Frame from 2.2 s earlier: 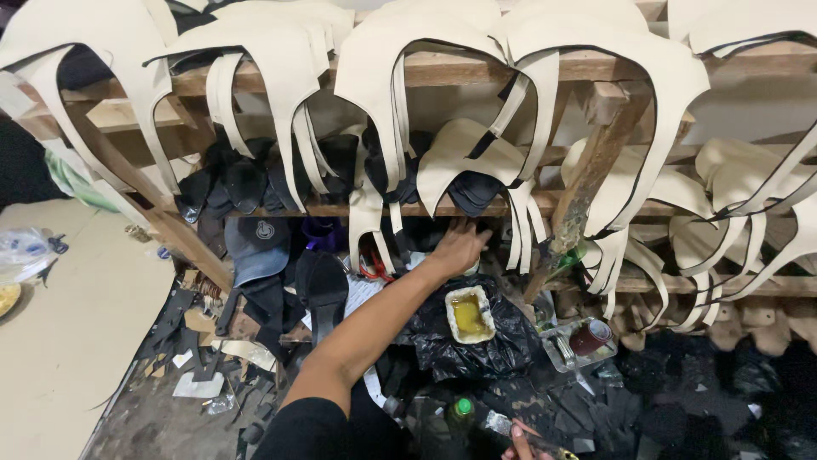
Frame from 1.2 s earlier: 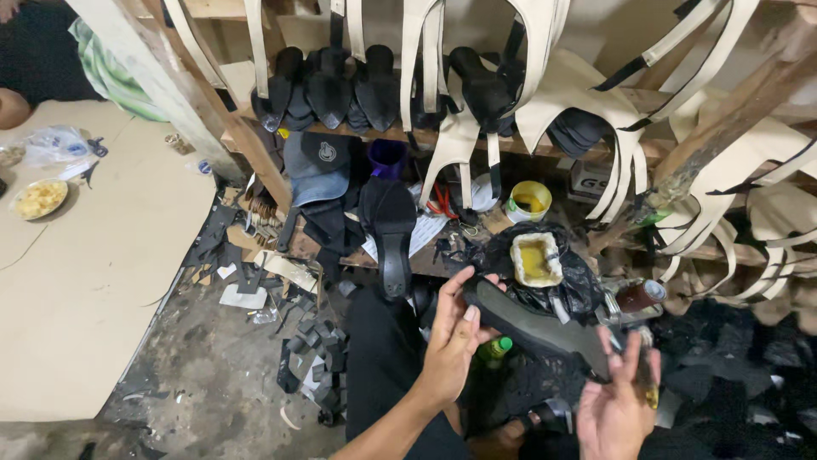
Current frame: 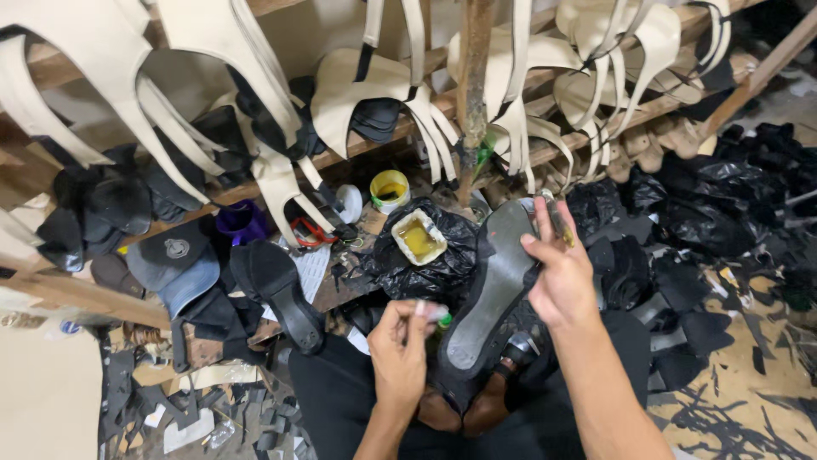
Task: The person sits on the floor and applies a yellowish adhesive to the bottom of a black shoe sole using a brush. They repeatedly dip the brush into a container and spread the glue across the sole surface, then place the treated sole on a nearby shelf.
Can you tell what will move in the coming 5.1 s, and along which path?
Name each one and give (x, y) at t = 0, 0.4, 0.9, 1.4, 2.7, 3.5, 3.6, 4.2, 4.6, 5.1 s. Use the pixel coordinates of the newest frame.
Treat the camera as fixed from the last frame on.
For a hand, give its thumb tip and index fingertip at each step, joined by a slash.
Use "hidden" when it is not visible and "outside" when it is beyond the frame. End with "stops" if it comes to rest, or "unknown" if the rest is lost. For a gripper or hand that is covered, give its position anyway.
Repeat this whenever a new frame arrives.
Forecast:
glue brush with yellow-tipped handle: (557, 220) (558, 215) (556, 209) (561, 214) (621, 319) (666, 331) (677, 357) (660, 384) (665, 392) (672, 404)
black pointed shoe sole: (492, 291) (496, 288) (478, 268) (490, 259) (525, 282) (662, 305) stops
left hand: (427, 313)/(429, 317) (452, 335)/(473, 333) (442, 316)/(470, 296) (482, 338)/(419, 293) (530, 367)/(524, 318) (503, 363)/(507, 342) (518, 359)/(523, 341) (512, 359)/(522, 348) (538, 351)/(550, 348) (552, 344)/(563, 329)
right hand: (528, 244)/(554, 200) (535, 232)/(547, 201) (516, 232)/(566, 182) (544, 218)/(561, 187) (558, 319)/(650, 303) (659, 304)/(695, 312) (674, 327)/(683, 337) (641, 360)/(672, 387) (647, 350)/(645, 347) (667, 372)/(671, 381)

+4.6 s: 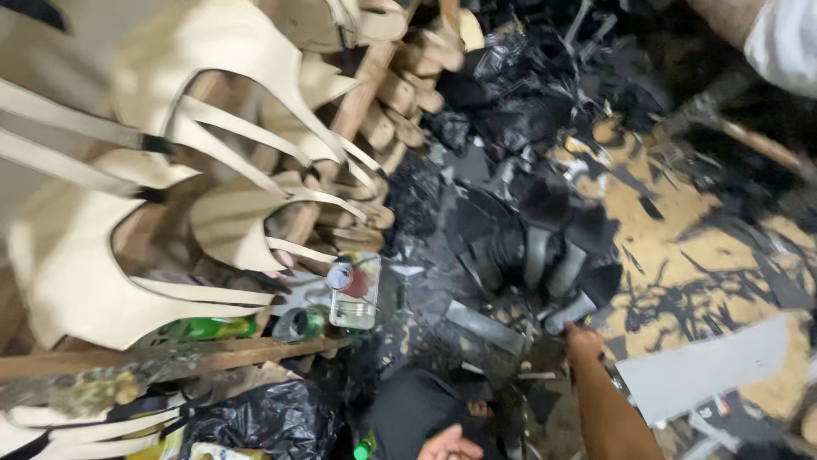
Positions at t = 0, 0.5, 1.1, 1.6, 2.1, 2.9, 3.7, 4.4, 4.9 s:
glue brush with yellow-tipped handle: (600, 339) (612, 359) (433, 454) outside outside outside outside outside outside
black pointed shoe sole: (583, 299) (595, 316) (311, 402) outside outside outside outside outside outside
left hand: (458, 428)/(470, 404) (464, 416)/(463, 385) outside outside outside outside outside outside outside
right hand: (557, 306)/(555, 302) (586, 327)/(596, 331) (392, 459)/(395, 432) outside outside outside outside outside outside

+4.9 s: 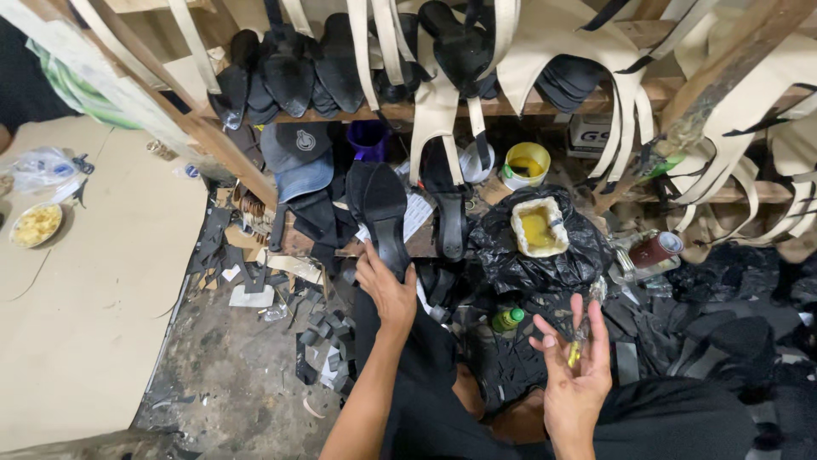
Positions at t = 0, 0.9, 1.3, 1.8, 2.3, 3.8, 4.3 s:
glue brush with yellow-tipped handle: (582, 332) (586, 334) (580, 336) (580, 334) (591, 336) (594, 314) (589, 323)
black pointed shoe sole: (384, 217) (399, 212) (433, 211) (494, 219) (492, 258) (383, 221) (376, 222)
left hand: (413, 266)/(363, 241) (418, 266)/(359, 250) (444, 269)/(382, 240) (487, 285)/(441, 244) (497, 313)/(453, 273) (391, 286)/(382, 270) (439, 250)/(426, 222)
right hand: (550, 337)/(594, 302) (554, 338)/(594, 305) (552, 338)/(587, 304) (552, 338)/(586, 303) (562, 340)/(597, 307) (555, 328)/(616, 294) (555, 337)/(603, 306)

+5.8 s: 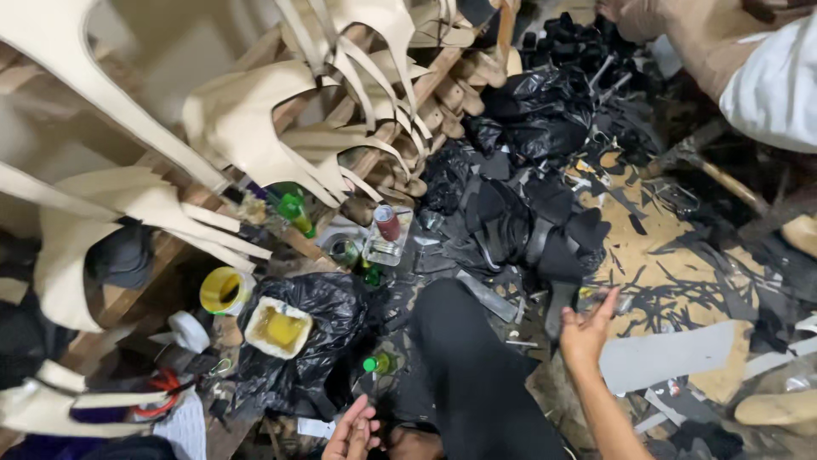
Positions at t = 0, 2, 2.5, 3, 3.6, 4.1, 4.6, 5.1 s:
glue brush with yellow-tipped handle: (603, 303) (579, 280) (576, 255) (425, 247) (303, 321) (313, 322) (301, 344) (306, 310)
black pointed shoe sole: (562, 275) (580, 236) (559, 207) hidden hidden hidden hidden hidden
black pointed shoe sole: outside outside outside outside (151, 455) (145, 445) (283, 455) (296, 438)
right hand: (564, 304)/(622, 281) (560, 256)/(570, 263) (603, 240)/(572, 233) (421, 246)/(406, 248) (295, 322)/(278, 322) (297, 339)/(287, 329) (287, 374)/(281, 319) (286, 356)/(290, 277)

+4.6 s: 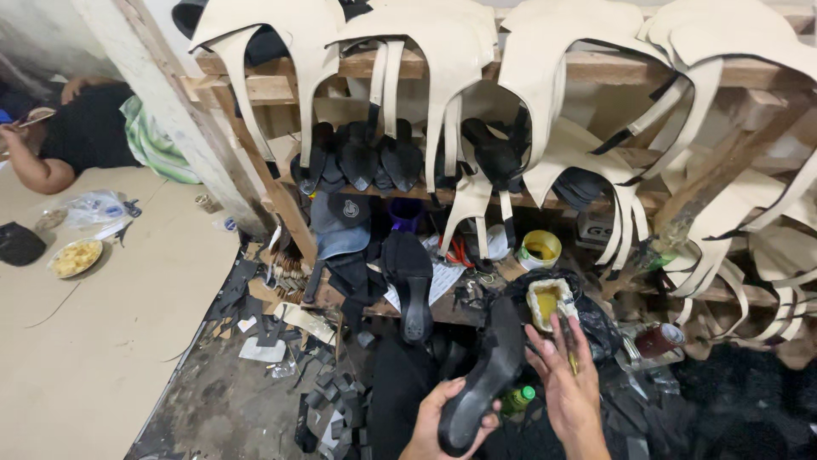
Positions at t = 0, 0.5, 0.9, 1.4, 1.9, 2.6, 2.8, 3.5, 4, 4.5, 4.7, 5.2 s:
glue brush with yellow-tipped handle: (568, 342) (640, 339) (652, 324) (710, 312) (737, 303) (719, 299) (705, 289) (643, 299) (640, 321) (619, 339) (621, 360) (639, 392)
black pointed shoe sole: (486, 374) (535, 385) (543, 370) (603, 379) (612, 372) (606, 374) (598, 370) (566, 388) (545, 382) (537, 407) (536, 412) (569, 447)
left hand: (458, 380)/(485, 371) (499, 381)/(541, 381) (505, 373)/(549, 384) (557, 425)/(555, 369) (544, 437)/(551, 392) (536, 434)/(544, 399) (534, 439)/(540, 402) (519, 392)/(569, 408) (492, 371)/(543, 384) (515, 387)/(547, 382) (515, 392)/(545, 389) (550, 424)/(582, 418)
right hand: (547, 345)/(568, 314) (602, 345)/(644, 310) (606, 333)/(662, 297) (684, 322)/(722, 281) (713, 319)/(750, 270) (688, 325)/(729, 266) (665, 311)/(715, 257) (606, 316)/(644, 268) (605, 330)/(641, 296) (599, 340)/(616, 315) (604, 356)/(619, 333) (619, 393)/(633, 367)

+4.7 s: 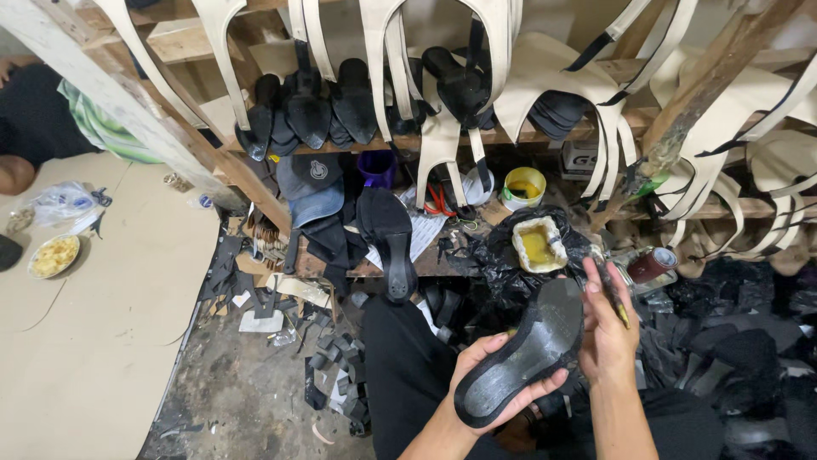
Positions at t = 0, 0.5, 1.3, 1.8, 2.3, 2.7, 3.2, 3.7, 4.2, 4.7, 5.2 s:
glue brush with yellow-tipped handle: (610, 289) (629, 317) (709, 367) (702, 368) (770, 344) (746, 342) (759, 368) (734, 326) (753, 324) (748, 407) (725, 396)
black pointed shoe sole: (523, 353) (558, 380) (613, 427) (384, 232) (387, 241) stops
stack of black shoe soles: hidden hidden hidden hidden hidden hidden hidden hidden (472, 375) (468, 281) (451, 218)
left hand: (501, 336)/(531, 330) (539, 361)/(572, 351) (595, 438)/(623, 434) (411, 268)/(384, 241) (460, 330)/(464, 315) (471, 314)/(467, 309) (517, 188)/(505, 188) (482, 282)/(465, 290) (477, 364)/(499, 381) (487, 297)/(447, 279) (474, 236)/(420, 218)
right hand: (592, 287)/(608, 262) (608, 321)/(623, 294) (672, 371)/(707, 338) (671, 371)/(707, 341) (727, 343)/(795, 326) (719, 338)/(777, 326) (721, 374)/(781, 357) (706, 323)/(755, 306) (723, 321)/(780, 307) (718, 396)/(784, 383) (696, 384)/(755, 367)

